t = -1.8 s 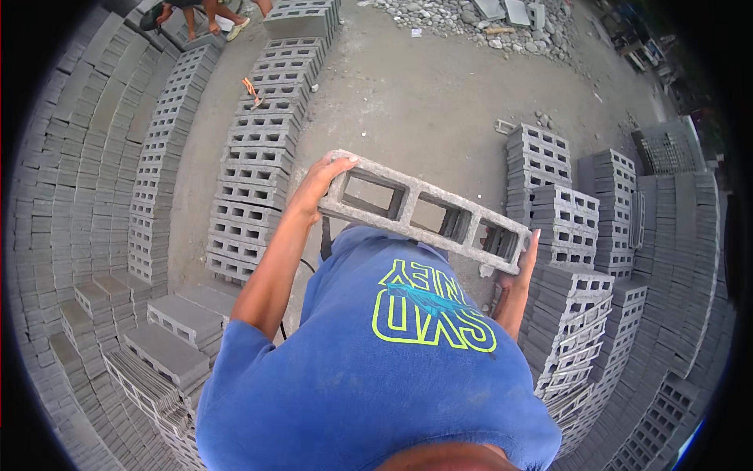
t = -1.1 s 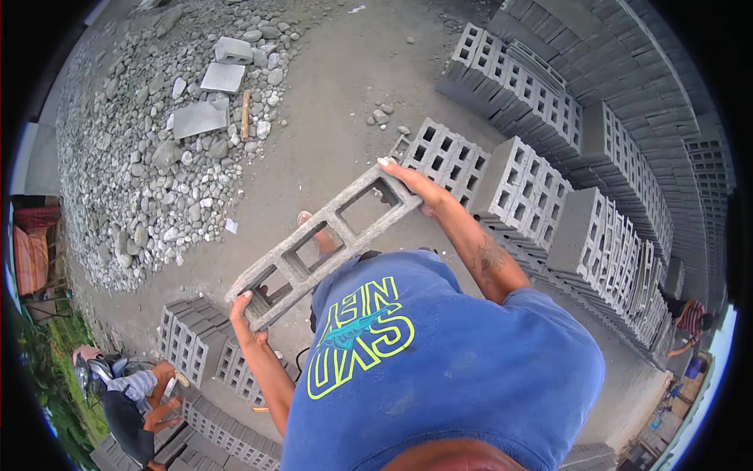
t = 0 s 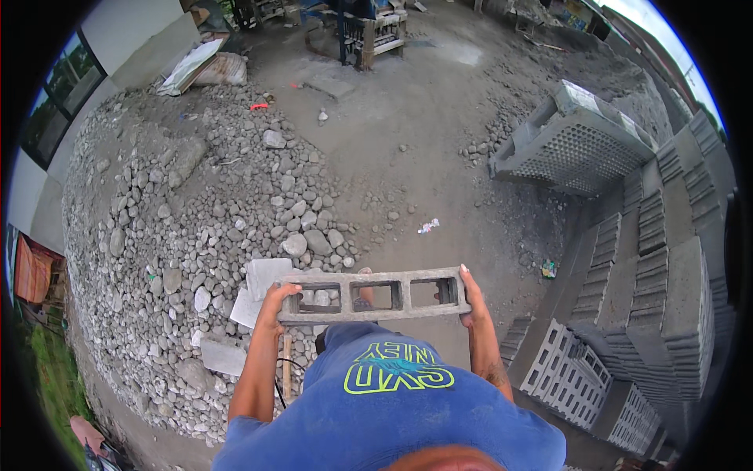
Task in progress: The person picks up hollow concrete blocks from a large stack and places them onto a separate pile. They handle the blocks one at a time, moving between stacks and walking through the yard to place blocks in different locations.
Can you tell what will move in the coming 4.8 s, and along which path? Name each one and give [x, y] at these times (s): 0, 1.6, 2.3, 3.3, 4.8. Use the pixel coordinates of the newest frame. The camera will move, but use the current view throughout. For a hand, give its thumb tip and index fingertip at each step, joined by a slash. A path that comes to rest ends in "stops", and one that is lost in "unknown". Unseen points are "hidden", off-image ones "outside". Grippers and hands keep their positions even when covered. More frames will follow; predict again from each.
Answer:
hollow concrete block: [374, 296] [484, 3] outside outside outside
left hand: [298, 291]/[301, 284] [459, 14]/[460, 18] outside/[436, 0] outside outside
right hand: [465, 272]/[446, 280] [517, 21]/[512, 27] outside/[470, 1] outside outside

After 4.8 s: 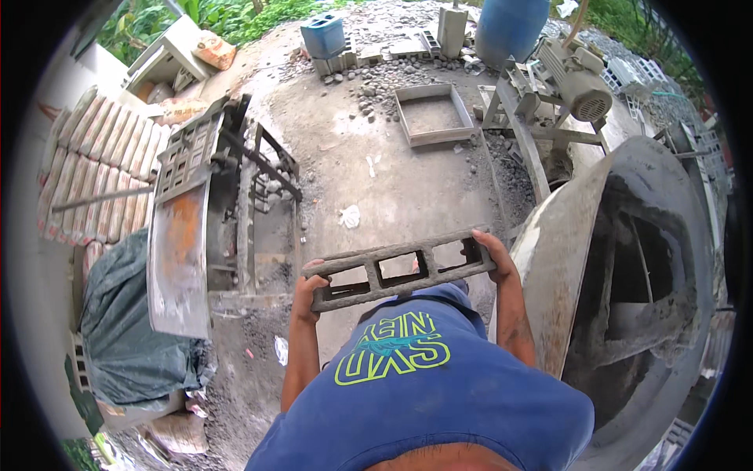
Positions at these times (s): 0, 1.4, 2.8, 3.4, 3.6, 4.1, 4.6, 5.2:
hollow concrete block: [400, 270] [391, 25] [433, 39] [432, 37] [432, 37] [432, 37] hidden hidden
left hand: [324, 282]/[323, 262] [366, 11]/[376, 12] [426, 32]/[424, 26] [416, 44]/[422, 43] [433, 37]/[445, 38] [426, 181]/[440, 191] [438, 282]/[445, 279] [453, 414]/[454, 411]
right hand: [477, 234]/[469, 240] [418, 43]/[421, 49] [438, 50]/[436, 64] [392, 86]/[387, 101] [393, 106]/[397, 114] [392, 234]/[407, 232] [303, 228]/[305, 224] [346, 442]/[345, 441]

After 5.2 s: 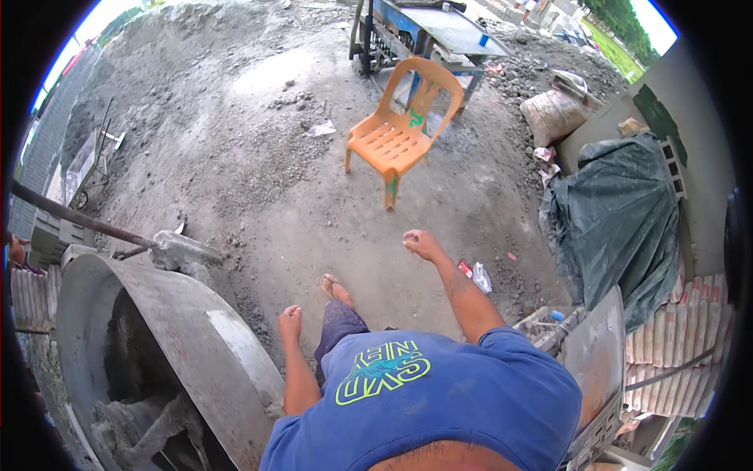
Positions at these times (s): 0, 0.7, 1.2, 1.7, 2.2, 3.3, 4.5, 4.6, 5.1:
left hand: [297, 309]/[297, 308] [241, 154]/[241, 156] [218, 125]/[217, 128] outside/[302, 1] outside outside outside outside outside
right hand: [405, 246]/[405, 241] [360, 162]/[361, 166] [303, 47]/[305, 49] [336, 75]/[338, 77] outside outside outside outside [465, 3]/[464, 5]

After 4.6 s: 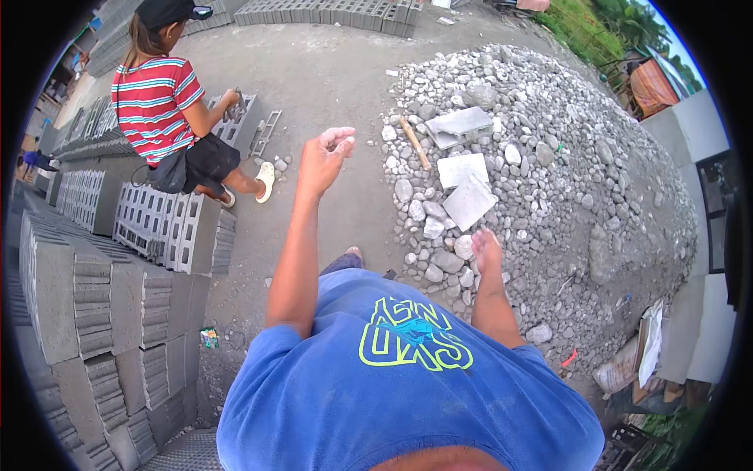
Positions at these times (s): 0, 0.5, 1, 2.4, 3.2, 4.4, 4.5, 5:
left hand: [351, 143]/[353, 134] [341, 40]/[342, 39] [282, 6]/[281, 8] [153, 18]/[153, 20] [113, 53]/[113, 55] [105, 48]/[106, 46] [106, 44]/[107, 43] [113, 35]/[114, 33]
right hand: [486, 232]/[483, 231] [452, 221]/[450, 228] [409, 24]/[409, 27] [264, 15]/[267, 15] [163, 24]/[165, 25] [121, 44]/[122, 45] [124, 43]/[125, 44] [116, 32]/[116, 33]

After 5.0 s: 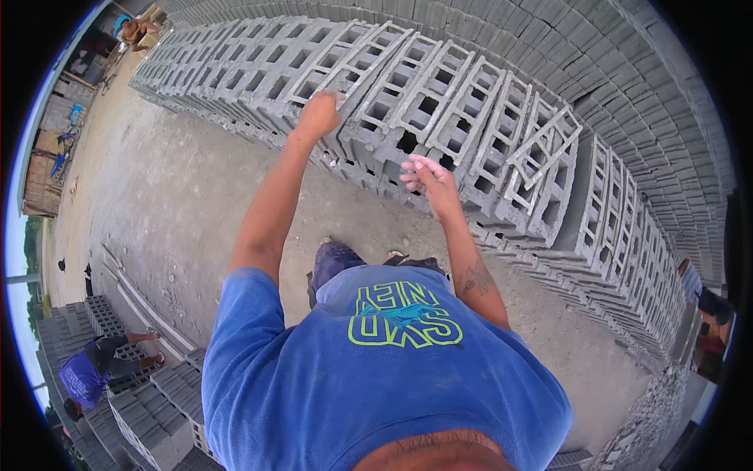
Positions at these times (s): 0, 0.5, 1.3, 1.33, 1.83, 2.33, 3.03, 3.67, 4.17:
bunch of gray ladder-shaped frames: [356, 68] [326, 46] [366, 64] [366, 64] [327, 39] [280, 14] [401, 408] [411, 432] [440, 385]
bunch of gray ladder-shaped frames: [453, 100] [453, 100] [467, 109] [467, 109] [474, 109] [480, 93] [402, 385] [398, 420] [416, 403]
left hand: [332, 108]/[342, 99] [290, 99]/[299, 94] [379, 146]/[383, 129] [378, 145]/[381, 130] [355, 103]/[348, 94] [303, 24]/[316, 19] [411, 384]/[420, 368] [383, 418]/[392, 413] [411, 389]/[417, 381]
right hand: [421, 164]/[409, 160] [430, 147]/[428, 150] [468, 168]/[472, 175] [467, 164]/[469, 173] [462, 144]/[462, 161] [487, 119]/[488, 123] [426, 403]/[445, 386] [401, 422]/[409, 421] [425, 415]/[428, 427]

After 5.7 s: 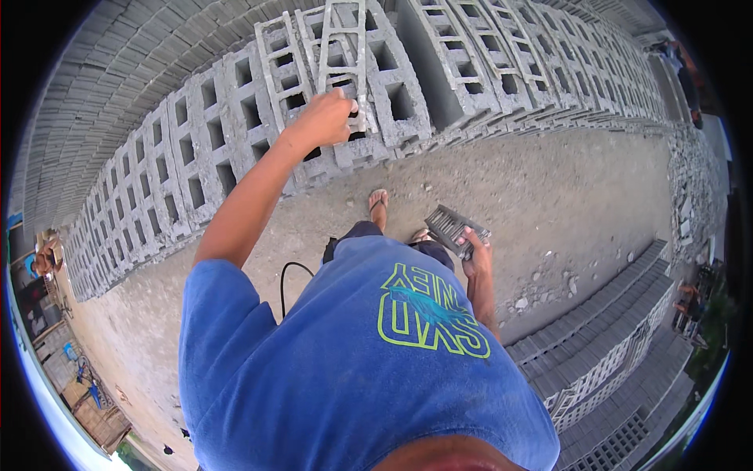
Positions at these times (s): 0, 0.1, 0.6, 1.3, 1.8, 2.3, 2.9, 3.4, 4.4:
bunch of gray ladder-shaped frames: [456, 231] [454, 228] [452, 222] [519, 224] [537, 251] [531, 251] [516, 272] [528, 258] [560, 296]
bunch of gray ladder-shaped frames: [342, 61] [345, 67] [312, 73] [401, 18] [427, 30] [444, 29] [464, 34] [477, 36] [618, 173]
left hand: [339, 128]/[347, 114] [344, 137]/[349, 125] [287, 150]/[293, 140] [453, 60]/[433, 46] [473, 71]/[460, 58] [490, 71]/[476, 61] [482, 74]/[471, 62] [521, 77]/[506, 64] [681, 174]/[671, 161]
right hand: [464, 231]/[467, 228] [472, 226]/[470, 222] [476, 215]/[467, 212] [537, 219]/[532, 220] [550, 242]/[546, 246] [547, 255]/[541, 257] [531, 269]/[525, 271] [538, 265]/[534, 266] [564, 305]/[563, 300]

